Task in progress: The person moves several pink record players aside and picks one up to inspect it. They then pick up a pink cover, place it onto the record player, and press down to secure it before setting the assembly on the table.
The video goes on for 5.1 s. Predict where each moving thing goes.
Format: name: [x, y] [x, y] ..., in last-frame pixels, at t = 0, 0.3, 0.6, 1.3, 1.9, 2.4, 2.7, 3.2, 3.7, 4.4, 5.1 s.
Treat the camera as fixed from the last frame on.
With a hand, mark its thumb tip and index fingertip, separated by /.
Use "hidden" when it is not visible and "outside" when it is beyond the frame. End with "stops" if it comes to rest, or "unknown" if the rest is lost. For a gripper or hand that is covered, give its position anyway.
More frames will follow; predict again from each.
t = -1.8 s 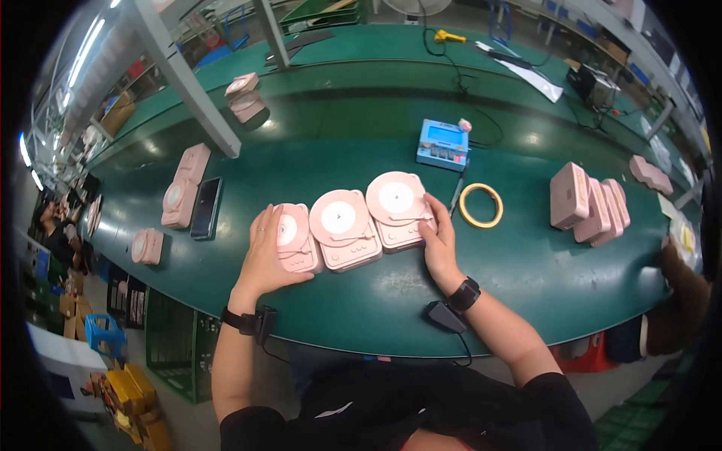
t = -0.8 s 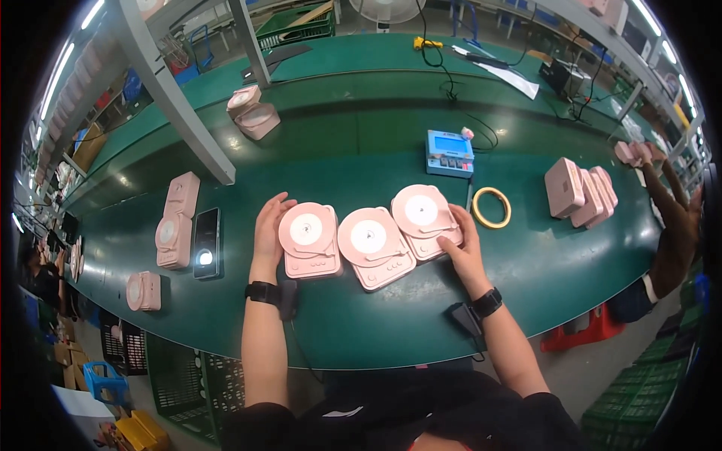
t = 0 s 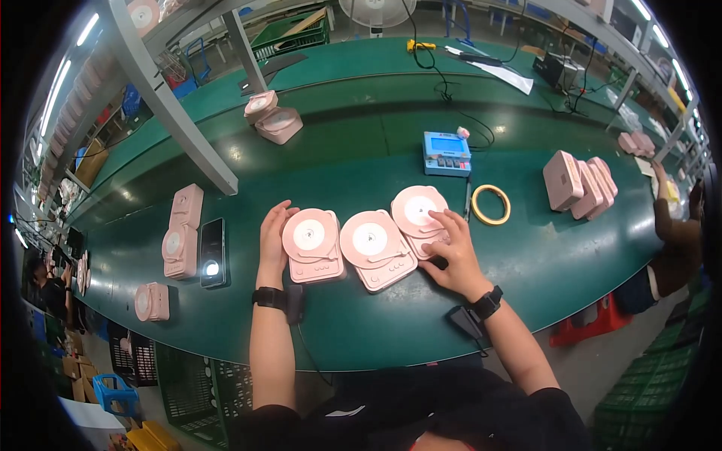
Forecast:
pink record player: [422, 220] [423, 220] [425, 224] [455, 225] [503, 224] [545, 208] [549, 216] [555, 220] stops
pink record player: [377, 248] [377, 248] [377, 248] [377, 248] [400, 245] [359, 238] stops
pink record player: [312, 244] [314, 244] [312, 244] [318, 247] [354, 264] [312, 252] stops
pink record player: [279, 125] [279, 125] [279, 125] [279, 125] [279, 125] [279, 125] [325, 116] [279, 158] [228, 205] stops
pink record player: [261, 107] [261, 107] [261, 107] [261, 107] [261, 107] [261, 107] [261, 107] [261, 107] [261, 107] [367, 83] [345, 80]
left hand: [281, 209]/[289, 202] [288, 209]/[296, 203] [287, 210]/[294, 204] [290, 214]/[297, 216] [325, 245]/[316, 218] [297, 159]/[302, 123] [321, 122]/[341, 97] [265, 157]/[267, 131] [303, 107]/[298, 98] [347, 86]/[338, 64] [327, 72]/[318, 61]
right hand: [425, 264]/[429, 252] [426, 264]/[430, 254] [427, 268]/[432, 258] [453, 265]/[464, 254] [503, 260]/[517, 254] [543, 229]/[552, 230] [546, 233]/[554, 233] [560, 235]/[564, 234] [548, 231]/[568, 235] [557, 237]/[576, 242] [558, 240]/[578, 244]

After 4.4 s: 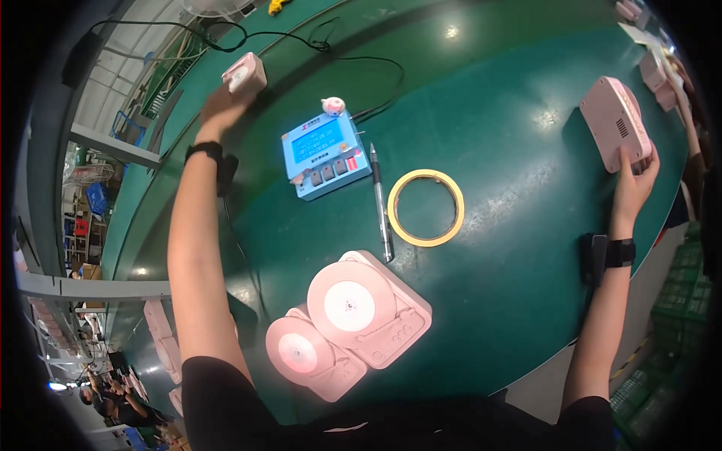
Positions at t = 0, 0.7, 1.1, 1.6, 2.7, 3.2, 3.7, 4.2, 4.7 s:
pink record player: [368, 308] [368, 308] [368, 308] [359, 298] [368, 300] [373, 297] [371, 299] [383, 293] [380, 298]
pink record player: [214, 327] [214, 327] [214, 327] [206, 329] [226, 307] [208, 289] [205, 288] [209, 283] [210, 281]
pink record player: [244, 77] [229, 92] [222, 289] [246, 277] stops
left hand: [255, 94]/[233, 78] [220, 96]/[208, 92] [202, 280]/[202, 234] [226, 340]/[196, 288] [232, 320]/[207, 284] [235, 317]/[199, 297] [256, 278]/[236, 298] [271, 275]/[243, 298] [274, 273]/[246, 294]
right hand: [625, 143]/[645, 139] [630, 147]/[649, 142] [561, 186]/[580, 156] [379, 348]/[366, 304] [387, 349]/[387, 309] [386, 351]/[389, 313] [385, 351]/[391, 315] [396, 347]/[403, 312] [397, 354]/[400, 322]

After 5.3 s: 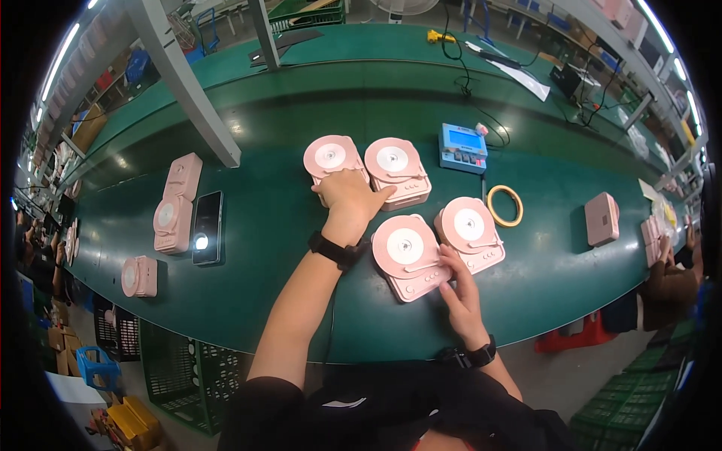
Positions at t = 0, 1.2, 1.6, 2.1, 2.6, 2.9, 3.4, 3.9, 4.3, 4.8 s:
pink record player: [470, 235] [470, 235] [470, 235] [470, 235] [470, 235] [472, 230] [442, 233] [418, 235] stops
pink record player: [411, 256] [412, 258] [412, 256] [409, 256] [428, 278] [517, 298] [565, 300] [551, 279] [553, 279] [556, 278]
left hand: [388, 192]/[351, 197] [347, 174]/[319, 165] [341, 172]/[320, 161] [341, 178]/[318, 162] [352, 181]/[334, 161] [465, 271]/[473, 229] [434, 270]/[446, 236] [418, 218]/[400, 208] [419, 216]/[399, 201] [415, 242]/[426, 198]
right hand: [442, 285]/[442, 256] [432, 280]/[440, 244] [430, 281]/[435, 245] [401, 308]/[410, 295] [423, 321]/[439, 309] [504, 344]/[520, 334] [548, 333]/[558, 332] [537, 307]/[546, 308] [550, 310]/[558, 308] [554, 309]/[563, 304]

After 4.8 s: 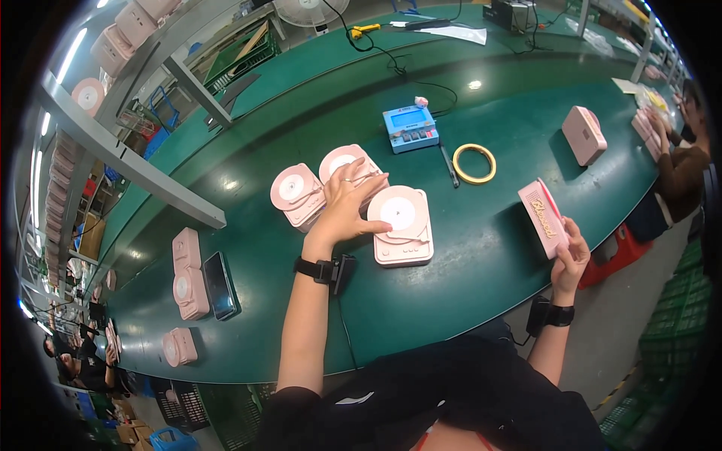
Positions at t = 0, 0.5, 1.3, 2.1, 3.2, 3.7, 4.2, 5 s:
pink record player: [400, 224] [411, 236] [410, 236] [411, 237] [421, 239] stops
pink record player: [545, 216] [551, 214] [553, 214] [557, 214] [571, 158] stops
left hand: [388, 232]/[384, 188] [397, 242]/[388, 208] [387, 247]/[387, 197] [387, 257]/[392, 200] [381, 235]/[388, 205] [385, 224]/[389, 206] [387, 222]/[393, 209] [396, 226]/[404, 207]
right hand: [560, 248]/[566, 240] [570, 239]/[572, 227] [578, 236]/[572, 224] [576, 237]/[574, 225] [551, 182]/[578, 159] [420, 293]/[445, 226] [421, 291]/[442, 229] [447, 264]/[446, 228]

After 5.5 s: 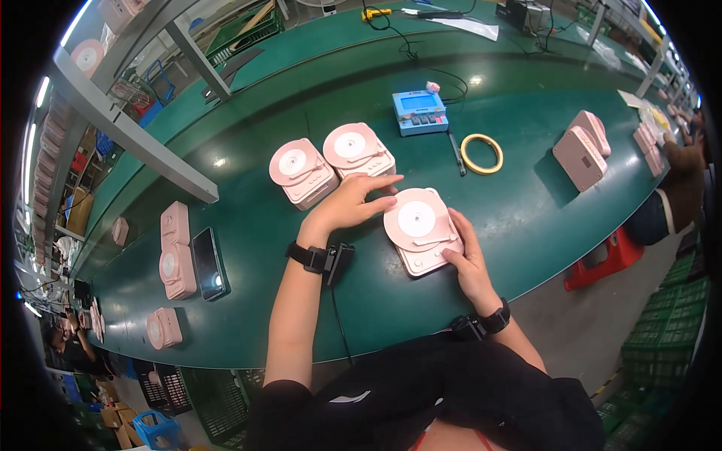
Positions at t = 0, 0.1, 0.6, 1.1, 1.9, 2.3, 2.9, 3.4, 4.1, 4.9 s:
pink record player: [423, 230] [423, 230] [421, 230] [421, 230] [419, 229] [421, 229] [419, 229] [417, 229] [415, 228] [531, 194]
left hand: [392, 204]/[403, 179] [390, 204]/[401, 177] [390, 205]/[399, 177] [392, 206]/[400, 179] [368, 182]/[366, 166] [332, 202]/[321, 183] [331, 199]/[315, 194] [343, 199]/[323, 196] [334, 191]/[311, 196] [315, 199]/[300, 212]
right hand: [445, 253]/[447, 212] [445, 253]/[446, 213] [444, 255]/[443, 215] [440, 256]/[441, 217] [419, 282]/[425, 272] stops

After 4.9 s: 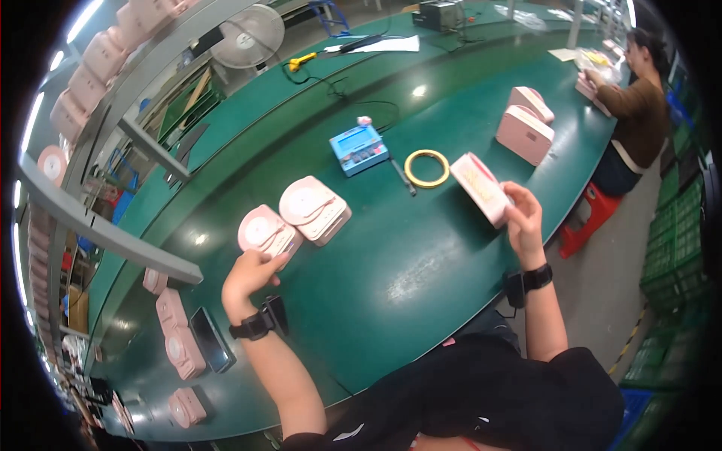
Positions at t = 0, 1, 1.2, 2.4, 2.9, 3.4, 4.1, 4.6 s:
pink record player: [482, 189] [531, 118] [523, 117] stops
pink record player: [269, 235] [263, 240] [261, 242] [257, 248] [357, 194] [517, 159] [508, 125] [517, 127]
left hand: [284, 259]/[274, 273] [301, 257]/[286, 270] [299, 258]/[287, 271] [300, 257]/[294, 265] [237, 272]/[219, 255] [231, 276]/[218, 255] [236, 248]/[219, 240] [251, 217]/[235, 197]
right hand: [506, 208]/[504, 192] [548, 114]/[551, 111] [501, 117]/[511, 104] [302, 243]/[285, 241] [403, 227]/[389, 184] [525, 185]/[529, 158] [504, 125]/[521, 110] [329, 247]/[331, 195]

